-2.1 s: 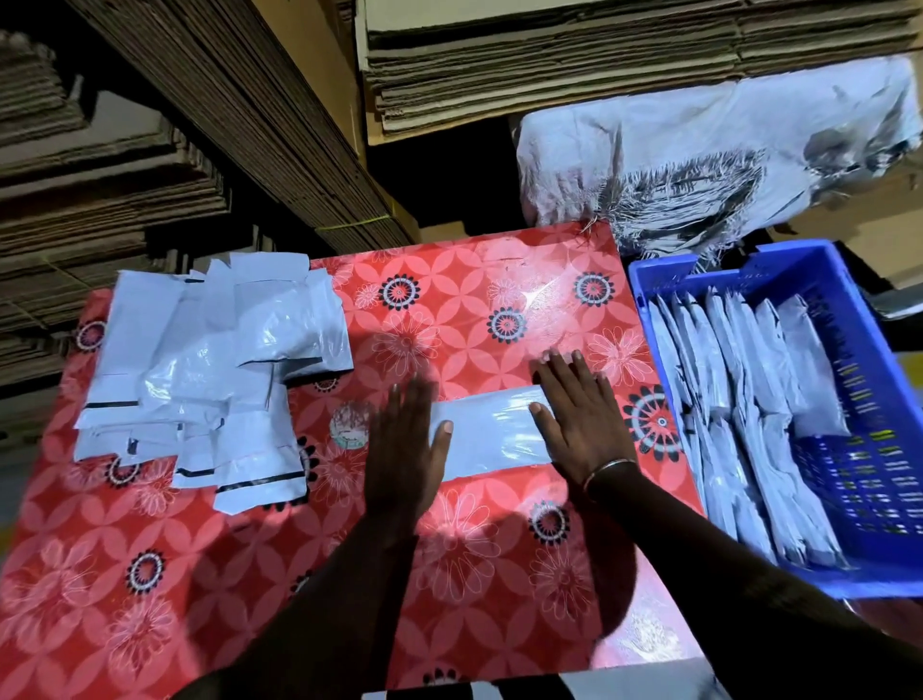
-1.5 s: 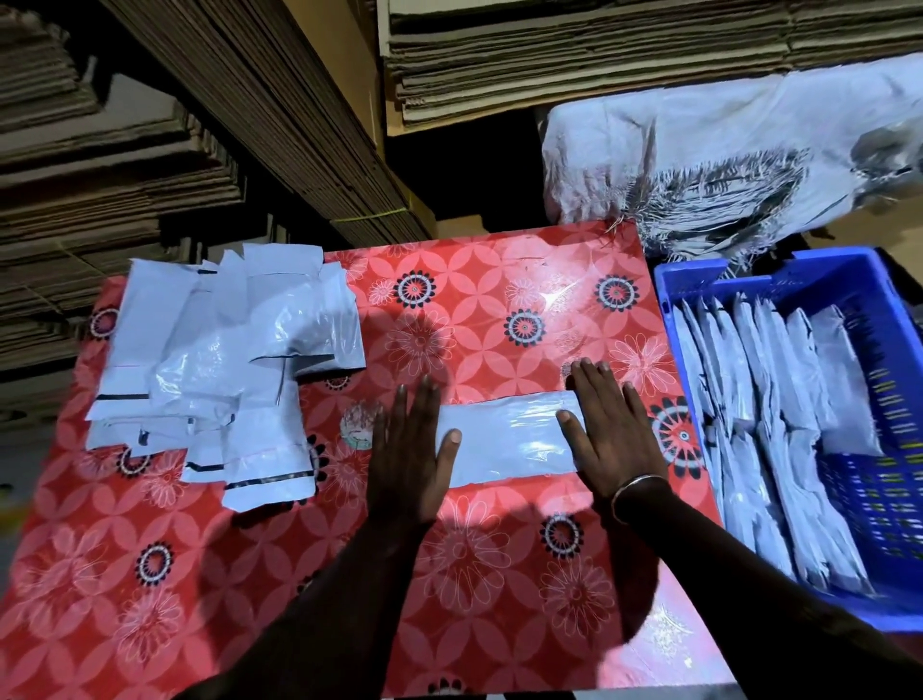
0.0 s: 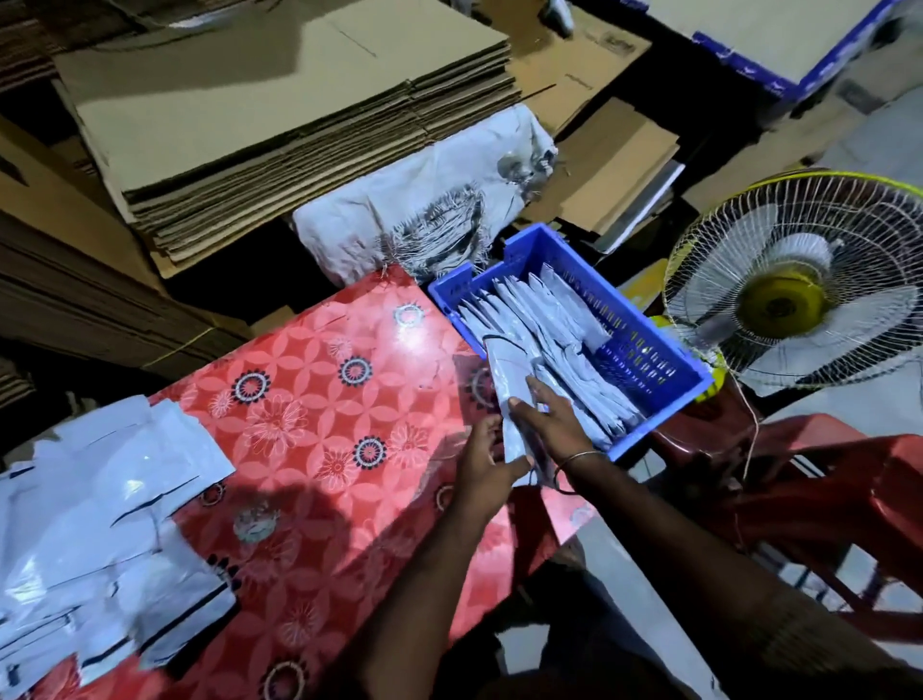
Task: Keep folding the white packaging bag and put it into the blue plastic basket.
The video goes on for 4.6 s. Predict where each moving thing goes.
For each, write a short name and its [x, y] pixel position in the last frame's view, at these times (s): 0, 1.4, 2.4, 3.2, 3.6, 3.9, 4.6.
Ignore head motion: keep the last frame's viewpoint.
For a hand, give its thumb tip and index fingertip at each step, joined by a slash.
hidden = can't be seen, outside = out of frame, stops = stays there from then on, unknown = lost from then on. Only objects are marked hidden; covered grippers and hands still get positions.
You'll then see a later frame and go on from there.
white packaging bag: [513, 397] [606, 367] [600, 360] [593, 375] [620, 355] [620, 355] hidden
left hand: [528, 468]/[513, 430] [602, 348]/[601, 355] [574, 343]/[566, 341] [558, 374]/[534, 390] [585, 365]/[570, 376] [558, 387]/[571, 385] [341, 593]/[361, 582]
right hand: [505, 401]/[521, 383] [615, 382]/[605, 366] [591, 354]/[594, 352] [584, 371]/[590, 363] [594, 351]/[591, 360] [576, 359]/[574, 372] [388, 522]/[385, 529]

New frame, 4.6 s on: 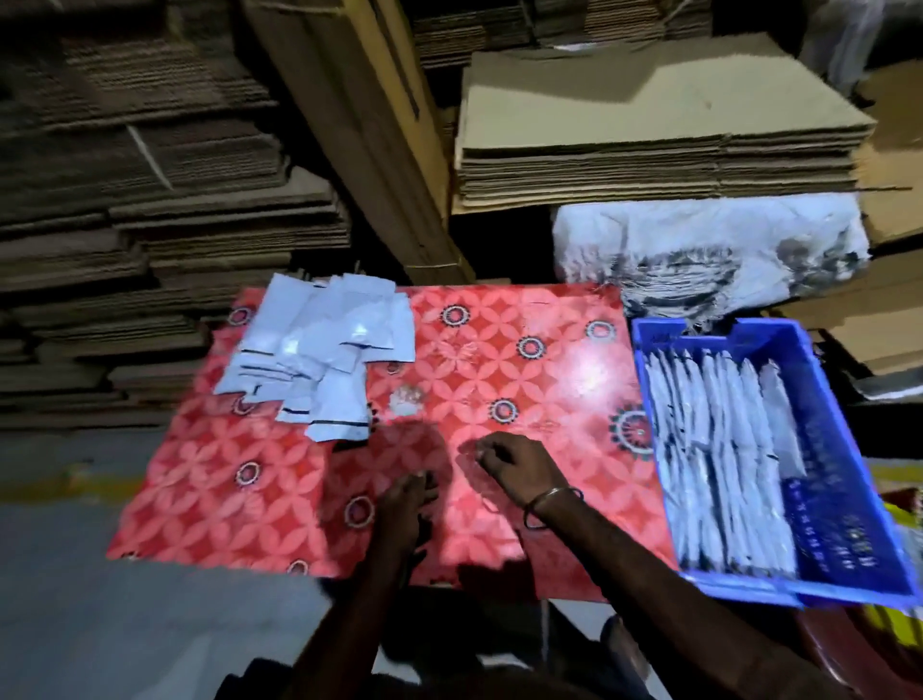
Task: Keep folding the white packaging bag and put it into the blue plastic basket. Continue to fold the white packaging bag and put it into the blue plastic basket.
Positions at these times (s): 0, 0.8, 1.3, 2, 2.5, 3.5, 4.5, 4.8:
white packaging bag: [368, 312] [368, 312] [362, 313] [372, 316] [446, 390] [493, 448] stops
left hand: [421, 478]/[437, 481] [354, 446]/[365, 446] [357, 358]/[360, 352] [351, 347]/[351, 344] [392, 408]/[394, 392] [474, 449]/[471, 418] [482, 429]/[480, 401] [483, 427]/[483, 401]
right hand: [481, 453]/[477, 457] [397, 402]/[398, 406] [374, 297]/[375, 295] [375, 266]/[381, 269] [488, 377]/[494, 360] [522, 435]/[522, 411] [491, 439]/[496, 408] [492, 437]/[497, 404]

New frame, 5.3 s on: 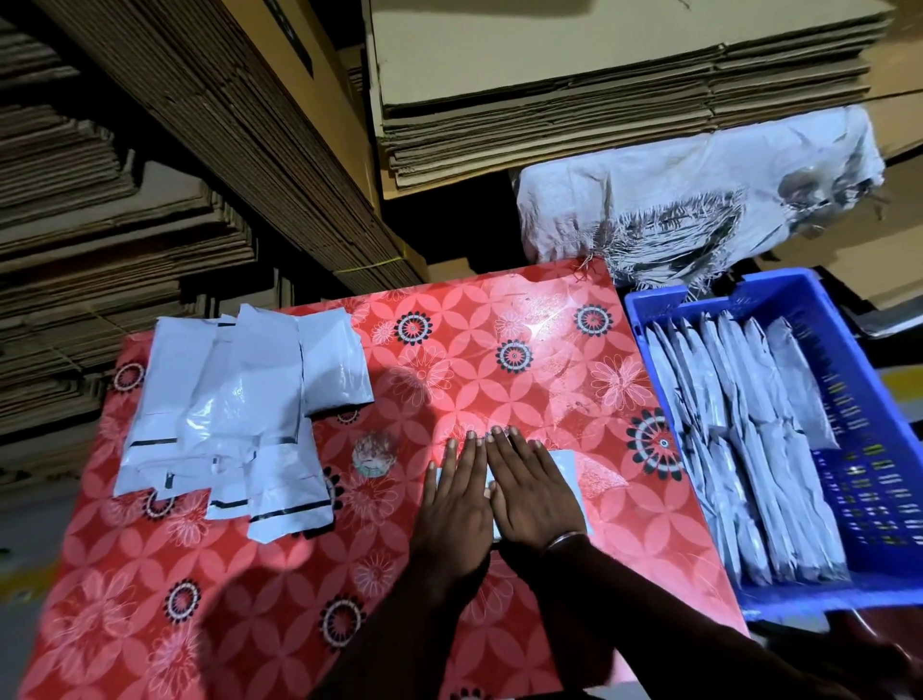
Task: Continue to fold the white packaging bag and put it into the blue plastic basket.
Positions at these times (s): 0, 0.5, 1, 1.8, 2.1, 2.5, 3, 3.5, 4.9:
white packaging bag: [505, 495] [503, 508] [516, 516] [508, 494] [510, 486] [506, 475] [507, 474] [503, 483] [520, 512]
left hand: [485, 488]/[479, 442] [462, 515]/[449, 469] [459, 525]/[453, 467] [476, 513]/[476, 478] [490, 494]/[481, 450] [489, 497]/[482, 447] [490, 493]/[484, 445] [488, 501]/[462, 453] [507, 540]/[474, 508]
right hand: [499, 489]/[495, 446] [550, 496]/[557, 443] [572, 495]/[563, 456] [537, 488]/[532, 460] [504, 487]/[498, 441] [504, 487]/[500, 441] [504, 484]/[500, 438] [520, 487]/[519, 442] [523, 535]/[531, 515]

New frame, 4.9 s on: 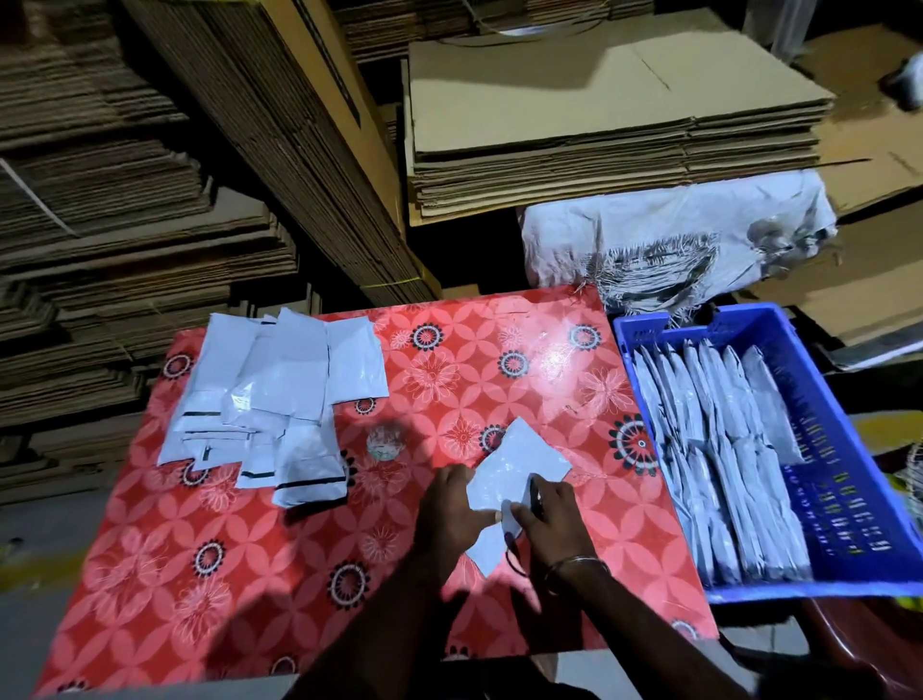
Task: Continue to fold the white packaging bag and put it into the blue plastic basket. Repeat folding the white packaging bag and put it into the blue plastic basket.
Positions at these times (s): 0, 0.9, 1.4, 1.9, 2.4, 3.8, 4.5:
white packaging bag: [509, 483] [566, 496] [626, 514] [835, 488] [794, 480] [871, 503] hidden
left hand: [498, 516]/[470, 488] [563, 542]/[558, 513] [625, 585]/[611, 526] [773, 528]/[760, 516] [818, 513]/[781, 512] [700, 518]/[670, 499] [415, 589]/[411, 578]
right hand: [512, 509]/[520, 494] [570, 483]/[577, 471] [616, 483]/[629, 466] [816, 462]/[811, 457] [789, 486]/[776, 484] [714, 477]/[706, 468] [456, 555]/[454, 555]

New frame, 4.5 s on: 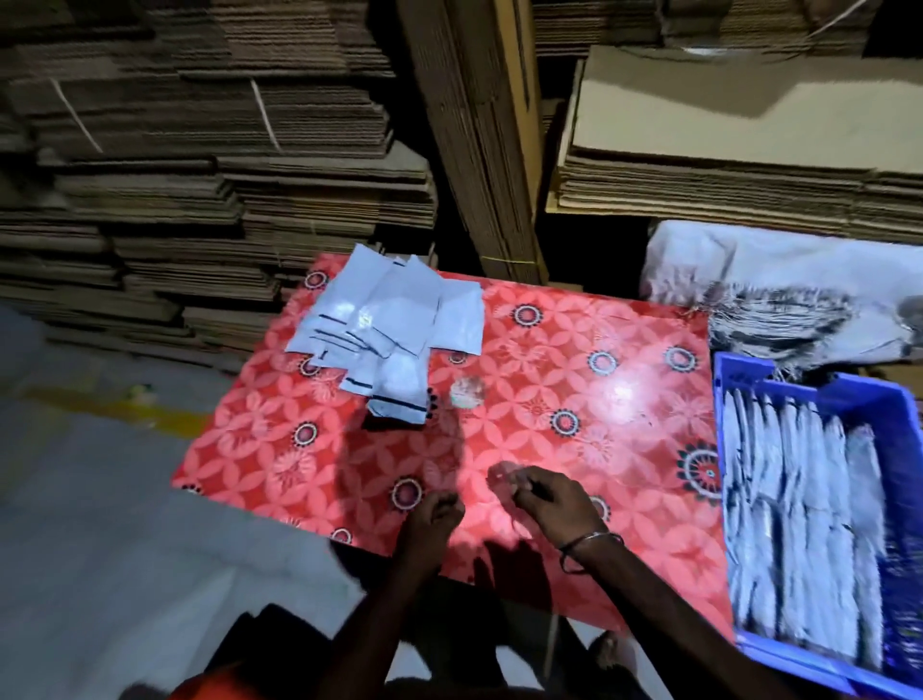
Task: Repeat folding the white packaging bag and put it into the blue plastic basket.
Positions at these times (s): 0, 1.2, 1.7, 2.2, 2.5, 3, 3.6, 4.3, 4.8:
white packaging bag: [457, 316] [457, 316] [466, 322] [519, 400] [538, 453] [539, 457] [537, 458] [534, 463] [547, 418]
left hand: [466, 510]/[462, 504] [468, 351]/[461, 337] [460, 351]/[460, 342] [493, 409]/[500, 386] [500, 467]/[519, 438] [527, 447]/[532, 414] [525, 452]/[527, 419] [497, 462]/[506, 422] [498, 418]/[512, 410]
right hand: [512, 492]/[511, 490] [490, 333]/[481, 328] [461, 302]/[462, 296] [542, 418]/[555, 422] [562, 491]/[575, 474] [542, 447]/[546, 419] [535, 456]/[543, 422] [569, 474]/[588, 435] [586, 427]/[594, 423]

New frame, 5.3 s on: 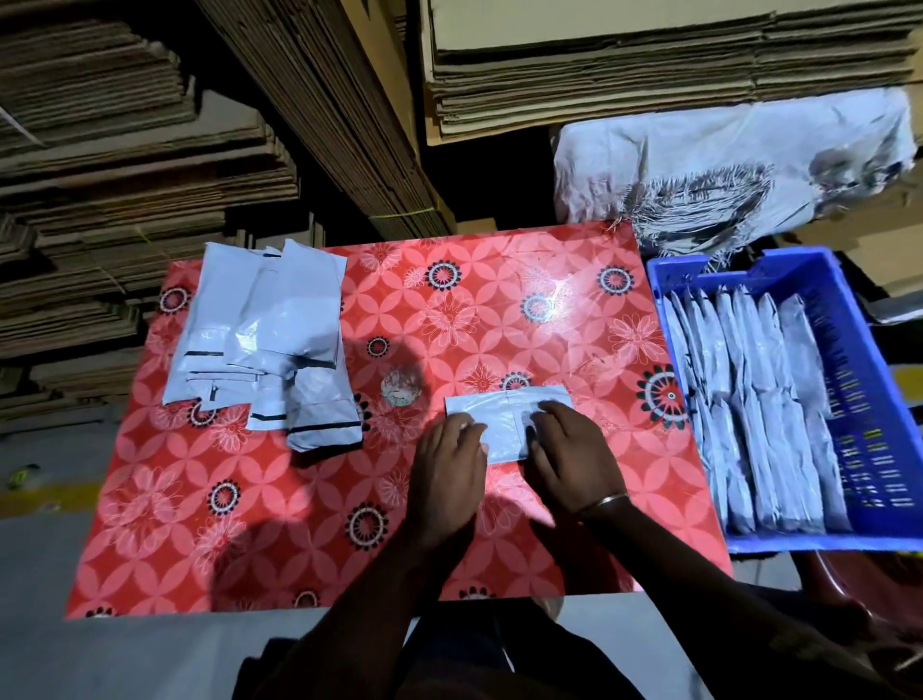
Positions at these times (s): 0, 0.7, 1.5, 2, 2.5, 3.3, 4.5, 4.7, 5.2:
white packaging bag: [508, 423] [510, 420] [505, 422] [509, 425] [509, 425] [520, 430] [643, 453] [673, 467] [795, 473]
left hand: [478, 447]/[482, 427] [491, 430]/[487, 391] [471, 444]/[465, 403] [456, 460]/[444, 415] [453, 476]/[438, 427] [477, 436]/[458, 393] [633, 519]/[646, 473] [661, 552]/[673, 496] [777, 548]/[780, 494]
right hand: [538, 440]/[537, 420] [501, 433]/[502, 394] [514, 432]/[526, 390] [557, 434]/[568, 392] [566, 438]/[577, 394] [560, 461]/[558, 440] [634, 458]/[644, 441] [656, 478]/[666, 459] [778, 478]/[779, 464]

